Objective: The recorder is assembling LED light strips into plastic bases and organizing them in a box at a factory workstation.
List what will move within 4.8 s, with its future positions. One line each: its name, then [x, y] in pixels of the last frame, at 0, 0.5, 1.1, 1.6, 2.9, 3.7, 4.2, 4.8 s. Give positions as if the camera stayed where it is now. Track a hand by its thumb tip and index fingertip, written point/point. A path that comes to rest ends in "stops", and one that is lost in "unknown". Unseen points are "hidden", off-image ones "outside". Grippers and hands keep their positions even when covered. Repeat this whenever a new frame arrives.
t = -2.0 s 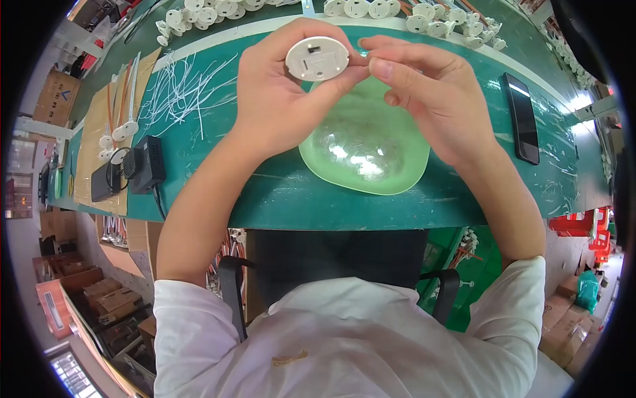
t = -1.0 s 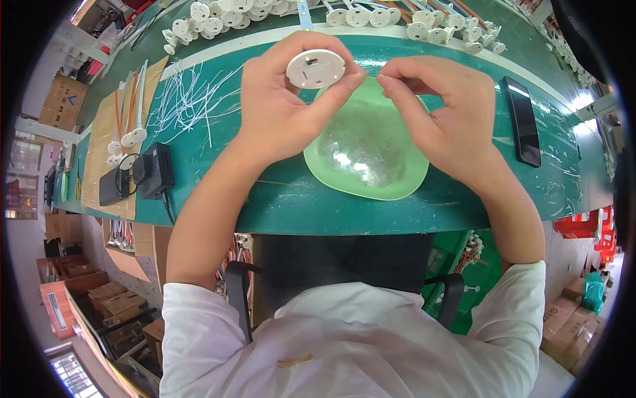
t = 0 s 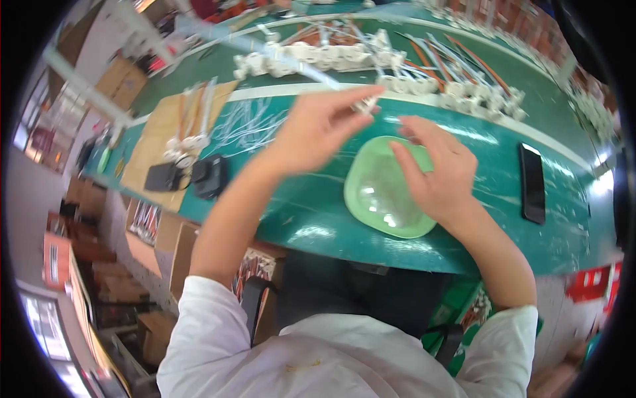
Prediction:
LED strip with white round base: [333, 85] [183, 144] hidden hidden hidden hidden hidden hidden
LED strip with white round base: hidden hidden [453, 81] [407, 138] [402, 144] [380, 119] [375, 123] [366, 130]
left hand: [357, 116]/[373, 85] [182, 148]/[186, 146] [406, 137]/[409, 112] [413, 170]/[426, 120] [401, 154]/[423, 121] [392, 124]/[387, 110] [397, 129]/[389, 113] [396, 141]/[386, 121]
right hand: [405, 143]/[406, 128] [411, 136]/[412, 126] [461, 86]/[458, 74] [416, 151]/[420, 138] [415, 155]/[414, 143] [406, 181]/[395, 171] [405, 169]/[401, 160] [416, 143]/[412, 139]

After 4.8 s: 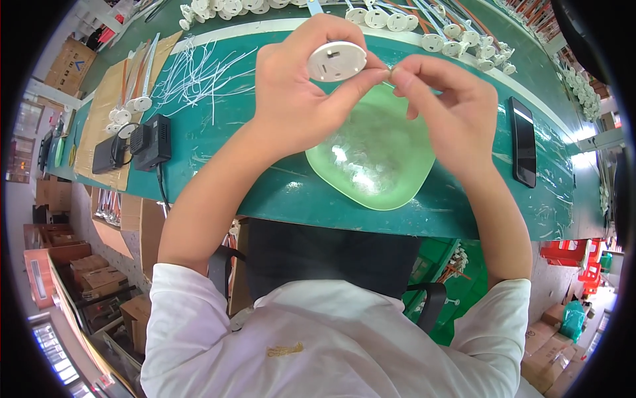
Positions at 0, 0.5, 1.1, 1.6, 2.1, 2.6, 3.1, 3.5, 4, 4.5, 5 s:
LED strip with white round base: [335, 60] [357, 39] [373, 60] [139, 23] hidden hidden hidden hidden hidden hidden hidden
LED strip with white round base: hidden hidden hidden hidden hidden [431, 31] [466, 35] [549, 67] [376, 43] [382, 59] [378, 57]
left hand: [376, 76]/[364, 47] [377, 65]/[386, 6] [392, 83]/[407, 33] [193, 22]/[192, 15] [242, 27]/[239, 13] [350, 84]/[365, 69] [368, 88]/[380, 60] [368, 84]/[379, 57] [378, 89]/[392, 48] [382, 88]/[400, 65] [382, 86]/[395, 66]
right hand: [402, 79]/[396, 75] [414, 79]/[418, 73] [409, 84]/[413, 77] [418, 66]/[421, 49] [415, 67]/[414, 60] [440, 61]/[430, 43] [472, 39]/[472, 38] [574, 79]/[569, 60] [402, 85]/[404, 67] [404, 83]/[407, 68] [407, 81]/[405, 67]

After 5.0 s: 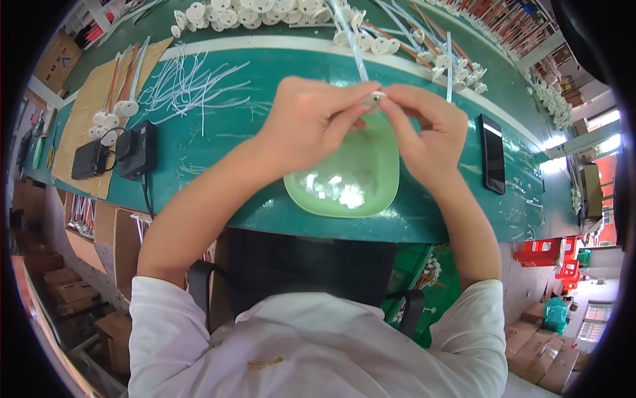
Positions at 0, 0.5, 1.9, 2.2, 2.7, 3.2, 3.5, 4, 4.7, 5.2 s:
LED strip with white round base: [366, 82] [344, 85] [340, 91] [336, 86] [334, 82] [351, 79] [348, 86] [348, 86] [119, 80] hidden
small metal pin: hidden hidden [373, 112] [365, 96] [378, 93] [384, 100] [381, 103] hidden hidden hidden
left hand: [367, 108]/[381, 90] [355, 97]/[365, 79] [361, 116]/[364, 93] [365, 114]/[362, 92] [364, 109]/[370, 79] [368, 107]/[379, 57] [366, 114]/[374, 68] [359, 112]/[372, 74] [115, 101]/[112, 92] [316, 50]/[310, 29]
right hand: [389, 104]/[388, 91] [379, 168]/[369, 153] [380, 107]/[374, 108] [378, 102]/[370, 97] [395, 103]/[391, 92] [399, 106]/[403, 102] [392, 110]/[395, 104] [381, 112]/[377, 96] [396, 95]/[398, 91] [453, 119]/[445, 99]

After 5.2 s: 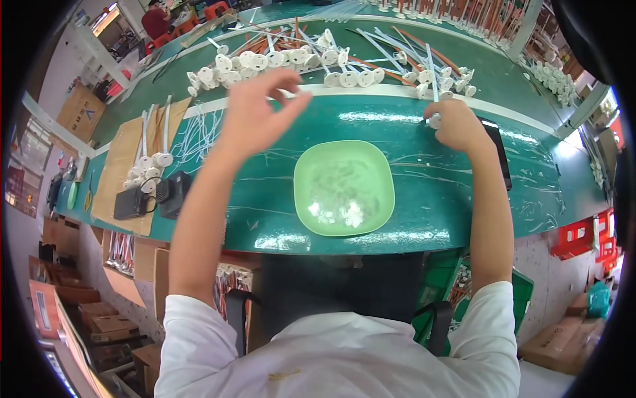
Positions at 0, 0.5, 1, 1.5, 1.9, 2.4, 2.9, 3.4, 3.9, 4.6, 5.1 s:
LED strip with white round base: [435, 99] [355, 117] [347, 120] [348, 124] [351, 124] [349, 123] [328, 105] [328, 107] [329, 116] [322, 118] [331, 126]
left hand: [304, 99]/[296, 82] [350, 133]/[370, 119] [341, 123]/[371, 121] [357, 150]/[358, 114] [347, 142]/[368, 113] [343, 138]/[365, 112] [340, 130]/[341, 83] [336, 127]/[317, 63] [343, 129]/[349, 96] [339, 129]/[337, 87] [346, 146]/[349, 85]
right hand: [447, 128]/[436, 111] [371, 147]/[360, 124] [370, 138]/[368, 118] [369, 144]/[366, 133] [377, 142]/[371, 130] [374, 140]/[370, 128] [372, 154]/[377, 142] [364, 200]/[357, 193] [362, 149]/[364, 134] [376, 136]/[370, 125] [378, 138]/[378, 132]

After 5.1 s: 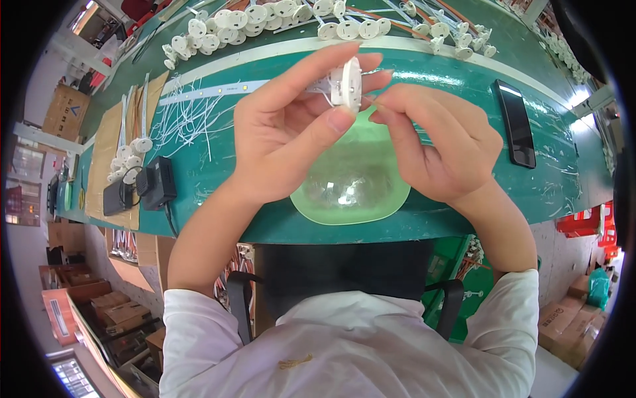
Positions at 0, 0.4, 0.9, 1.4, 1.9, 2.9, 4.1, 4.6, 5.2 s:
LED strip with white round base: [323, 87] [322, 91] [337, 93] [265, 36] [160, 97] hidden hidden hidden hidden
bunch of LED strips with bases: [132, 132] [132, 132] [132, 132] [132, 132] [132, 132] [109, 118] outside [280, 10] [259, 12]
left hand: [349, 115]/[349, 29] [348, 116]/[356, 46] [361, 117]/[364, 54] [319, 167]/[332, 155] [104, 135]/[108, 140] [116, 93]/[121, 95] outside unknown
right hand: [393, 101]/[394, 94] [391, 102]/[388, 95] [380, 111]/[376, 102] [264, 64]/[265, 60] [148, 87]/[154, 90] [122, 121]/[127, 105] unknown

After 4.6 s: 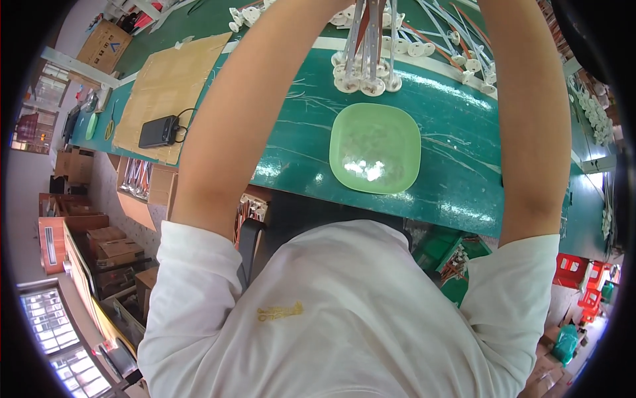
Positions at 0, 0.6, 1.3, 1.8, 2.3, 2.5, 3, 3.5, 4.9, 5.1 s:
bunch of LED strips with bases: [367, 35] [351, 30] [315, 41] [266, 57] [248, 61] [206, 66] [166, 123] [212, 93] [286, 46] [287, 37]
white twist tie: hidden hidden hidden hidden hidden hidden [288, 86] [323, 58] [308, 70] [306, 56]
left hand: outside outside [338, 66]/[340, 58] [307, 90]/[313, 56] [285, 77]/[290, 70] [239, 80]/[253, 76] [156, 109]/[187, 114] [199, 105]/[252, 70] [276, 68]/[305, 60] [303, 55]/[305, 44]

